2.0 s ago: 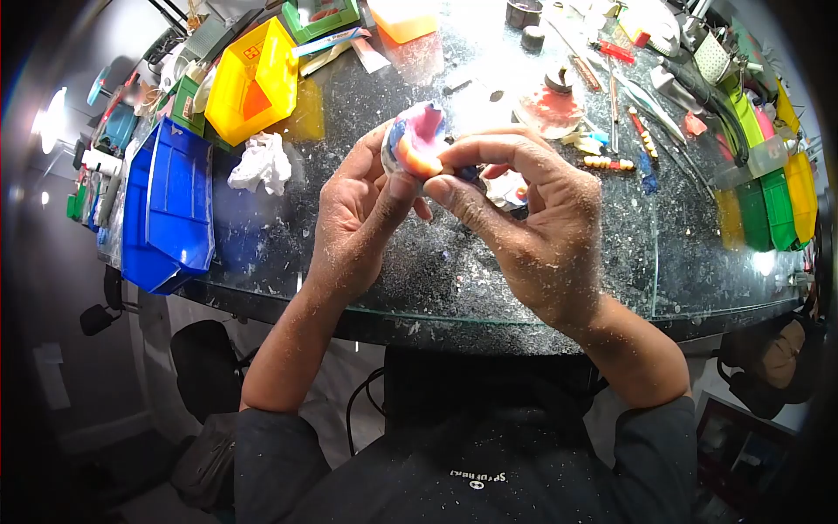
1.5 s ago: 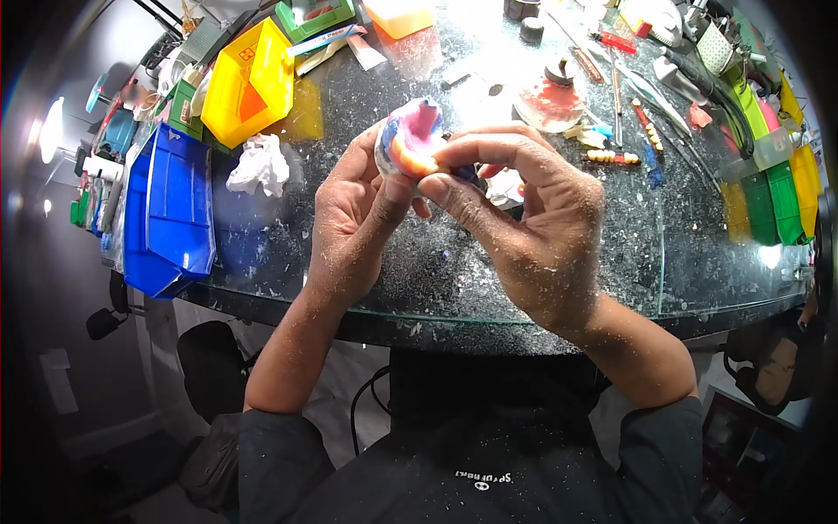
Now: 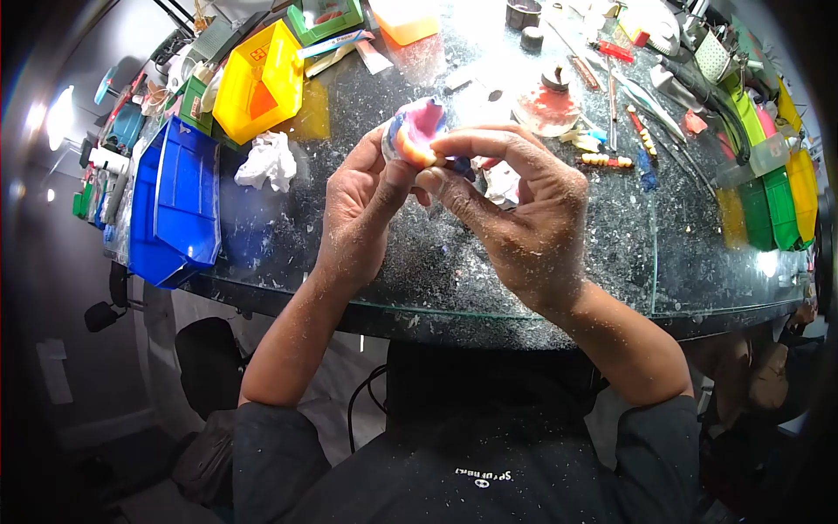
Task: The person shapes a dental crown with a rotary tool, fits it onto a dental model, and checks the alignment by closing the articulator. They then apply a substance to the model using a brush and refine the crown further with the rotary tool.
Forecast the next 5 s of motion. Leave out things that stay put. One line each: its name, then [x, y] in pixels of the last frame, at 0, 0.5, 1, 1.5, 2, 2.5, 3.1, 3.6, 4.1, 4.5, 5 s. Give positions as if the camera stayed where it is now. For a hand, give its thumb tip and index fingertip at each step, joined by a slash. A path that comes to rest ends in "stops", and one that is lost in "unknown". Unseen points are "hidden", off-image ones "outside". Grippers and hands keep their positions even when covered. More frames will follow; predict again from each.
articulator with dental models: [443, 155] [433, 162] [467, 143] [462, 168] [461, 161] [480, 163] [488, 172] [490, 174] [477, 164] [470, 166] [468, 169]
wax knife with brown handle: [613, 107] [613, 107] [613, 107] [613, 107] [613, 107] [613, 107] [613, 107] [613, 107] [613, 107] [613, 107] [649, 67]
left hand: [402, 153]/[418, 118] [368, 82]/[417, 80] [425, 63]/[459, 66] [460, 133]/[448, 81] [445, 114]/[452, 83] [458, 108]/[487, 93] [482, 98]/[494, 153] [486, 101]/[495, 157] [457, 74]/[485, 132] [451, 92]/[465, 110] [461, 87]/[471, 134]
right hand: [432, 187]/[444, 143] [585, 105]/[594, 93] [528, 243]/[520, 185] [515, 246]/[514, 220] [516, 252]/[510, 224] [533, 206]/[538, 174] [534, 197]/[537, 170] [535, 198]/[538, 171] [527, 210]/[525, 178] [614, 87]/[620, 83] [662, 65]/[642, 47]

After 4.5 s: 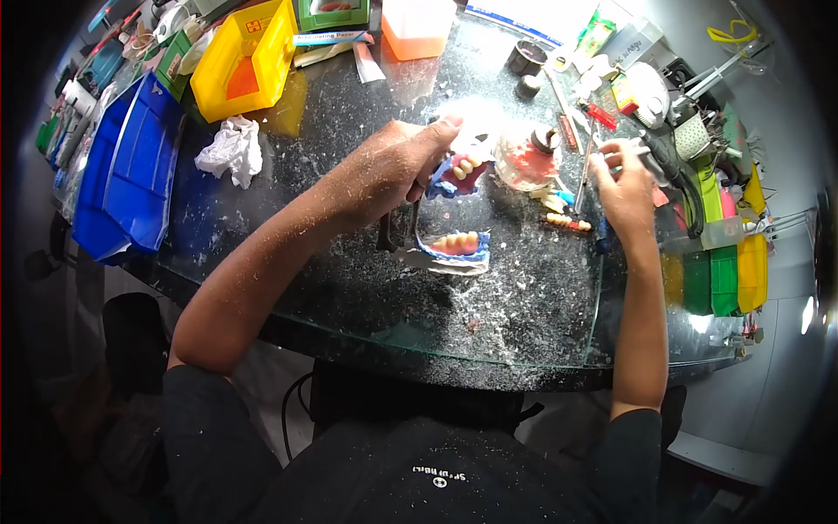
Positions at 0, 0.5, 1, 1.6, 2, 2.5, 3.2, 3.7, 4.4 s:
articulator with dental models: [445, 210] [444, 214] [446, 209] [387, 172] [387, 175] [392, 175] [415, 179] [439, 167] [439, 167]
small ivory dental crown: hidden hidden hidden hidden hidden hidden [369, 162] [551, 226] [611, 257]
wax knife with brown handle: [585, 170] [638, 150] [629, 164] [591, 168] [586, 172] [558, 177] stops
black rotary handpiece: [663, 155] [663, 155] [663, 155] [663, 155] [663, 155] [663, 155] [663, 155] [704, 201] [608, 293]
left hand: [450, 136]/[454, 153] [463, 135]/[454, 179] [465, 123]/[452, 181] [289, 141]/[333, 108] [292, 148]/[334, 111] [315, 164]/[324, 101] [357, 179]/[365, 158] [537, 243]/[540, 203] [610, 264]/[610, 256]
right hand: [595, 156]/[601, 153] [651, 154]/[638, 131] [641, 168]/[631, 151] [592, 181]/[590, 166] [591, 188]/[586, 167] [651, 159]/[644, 125] [671, 146]/[674, 123] [698, 195]/[705, 170] [615, 292]/[632, 254]

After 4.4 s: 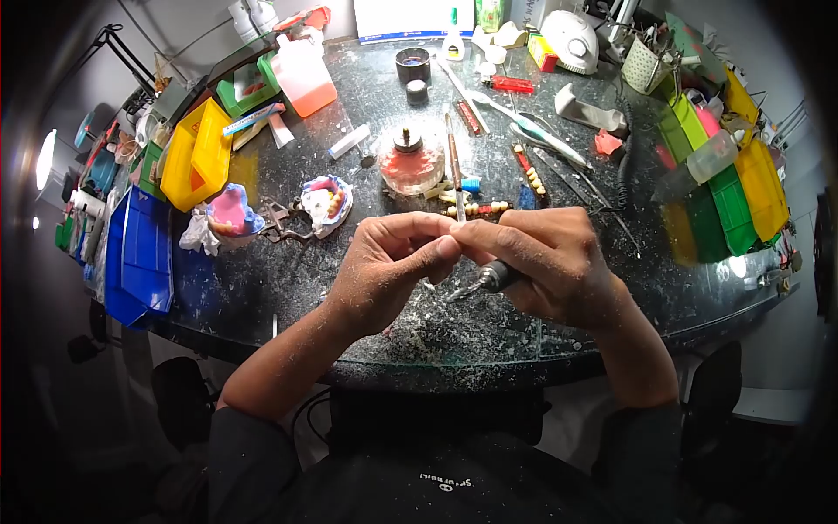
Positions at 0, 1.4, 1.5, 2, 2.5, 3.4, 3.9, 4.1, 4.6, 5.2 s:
small ivory dental crown: [454, 233] [432, 225] stops
black rotary handpiece: [504, 272] [493, 239] [493, 238] [490, 246] [490, 239] [487, 247] [488, 248] [488, 248] [490, 241] [490, 241]
left hand: [448, 241]/[467, 231] [432, 238]/[431, 217] [429, 238]/[428, 217] [430, 238]/[430, 221] [427, 240]/[426, 220] [429, 240]/[428, 219] stops
right hand: [494, 269]/[463, 223] [443, 260]/[493, 236] [444, 257]/[493, 237] [442, 262]/[494, 245] [447, 260]/[500, 243] stops

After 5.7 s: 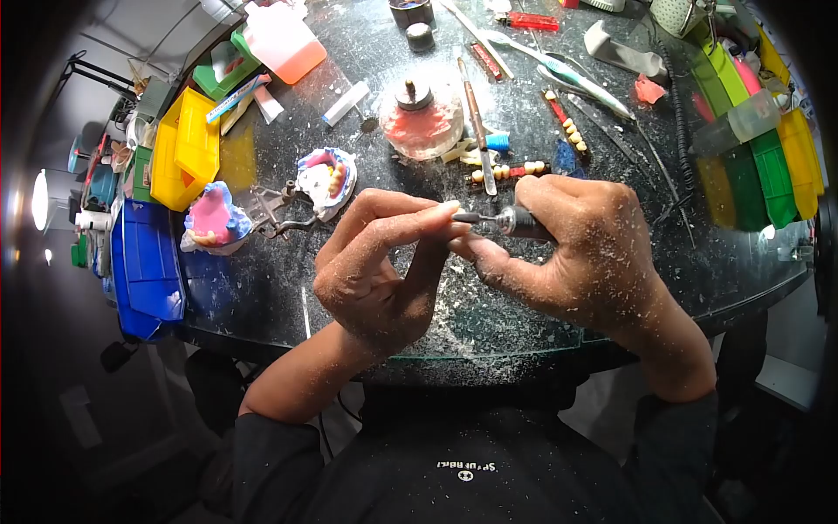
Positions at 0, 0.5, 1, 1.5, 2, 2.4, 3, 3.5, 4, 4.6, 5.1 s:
small ivory dental crown: [454, 217] [460, 217] [467, 217] [477, 231] [481, 231] [482, 217] [478, 217] [468, 217] [467, 215] [445, 202] [452, 274]
black rotary handpiece: [526, 223] [535, 267] [543, 195] [545, 218] [545, 234] [531, 281] [533, 286] [536, 196] [535, 210] [634, 31] [636, 37]
left hand: [454, 228]/[456, 209] [466, 235]/[476, 206] [453, 229]/[475, 213] [468, 239]/[485, 230] [470, 240]/[489, 230] [473, 236]/[483, 217] [467, 237]/[469, 214] [466, 230]/[462, 208] [465, 231]/[467, 209] [428, 216]/[438, 191] [446, 302]/[442, 274]
right hand: [473, 252]/[546, 232] [504, 251]/[475, 195] [485, 243]/[526, 178] [487, 254]/[555, 219] [496, 252]/[509, 193] [512, 238]/[497, 201] [508, 241]/[499, 206] [474, 254]/[523, 184] [476, 249]/[537, 209] outside [685, 178]/[689, 164]

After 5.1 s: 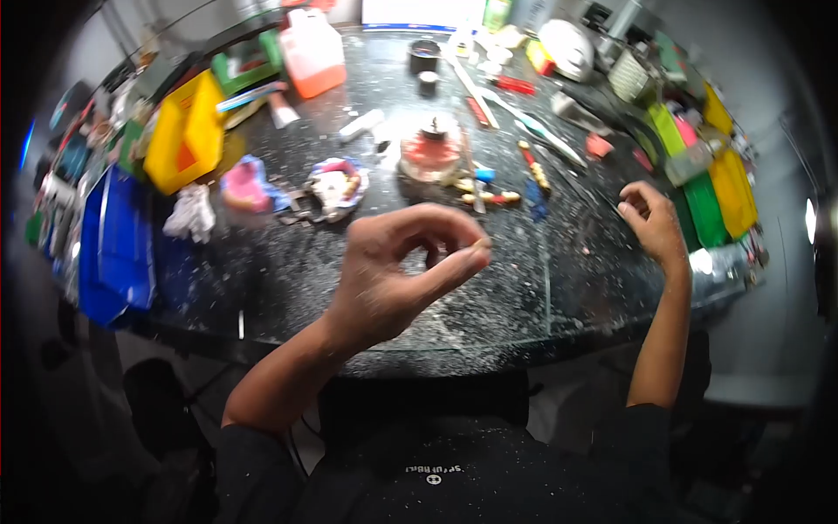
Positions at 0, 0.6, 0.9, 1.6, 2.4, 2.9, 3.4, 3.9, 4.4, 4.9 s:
articulator with dental models: [296, 199] [296, 199] [296, 199] [294, 193] [398, 66] [399, 71] [358, 78] [316, 251] [307, 254] [310, 254]
small ivory dental crown: [484, 244] [415, 313] [358, 321] [478, 246] [576, 181] [572, 185] [571, 178] [377, 275] [297, 296] [299, 296]
left hand: [479, 264]/[476, 245] [415, 332]/[407, 313] [355, 339]/[362, 319] [224, 183]/[264, 148] [413, 104]/[393, 52] [420, 103]/[395, 51] [374, 74]/[347, 39] [217, 281]/[257, 205] [240, 309]/[274, 215] [241, 303]/[278, 213]
right hand: [624, 208]/[627, 198] [503, 213]/[507, 199] [371, 338]/[349, 320] [529, 191]/[519, 170] [585, 195]/[587, 184] [579, 195]/[581, 184] [579, 188]/[579, 173] [383, 296]/[378, 260] [315, 317]/[303, 287] [318, 312]/[304, 285]

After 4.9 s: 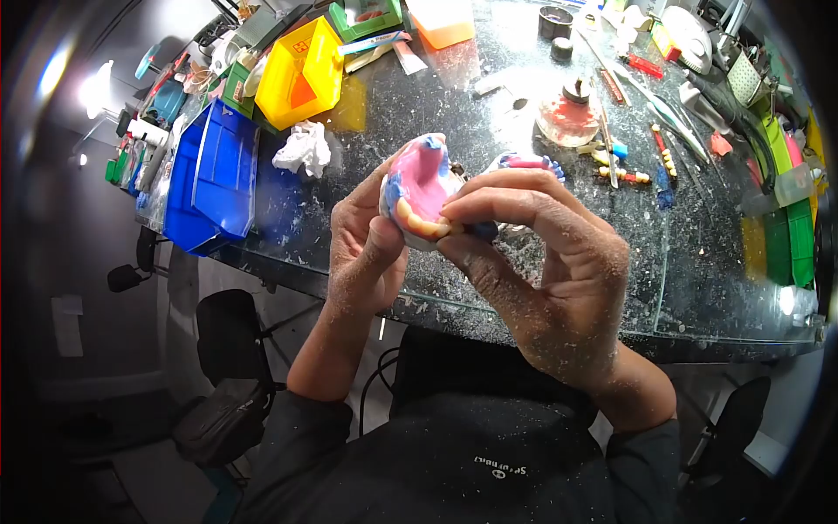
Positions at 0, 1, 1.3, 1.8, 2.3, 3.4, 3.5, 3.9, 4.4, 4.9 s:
articulator with dental models: [448, 194] [452, 202] [450, 200] [447, 203] [447, 204] [493, 164] [486, 163] [449, 166] [438, 183] [441, 185]
wax knife with brown handle: [608, 139] [608, 139] [608, 139] [608, 139] [608, 139] [617, 110] [618, 120] [687, 100] [658, 103] [650, 98]
right hand: [459, 252]/[457, 217] [459, 269]/[461, 235] [460, 267]/[462, 233] [454, 266]/[455, 232] [453, 264]/[453, 229] [607, 120]/[606, 104] [618, 121]/[611, 104] [681, 122]/[676, 72] [684, 99]/[664, 87] [678, 104]/[661, 93]

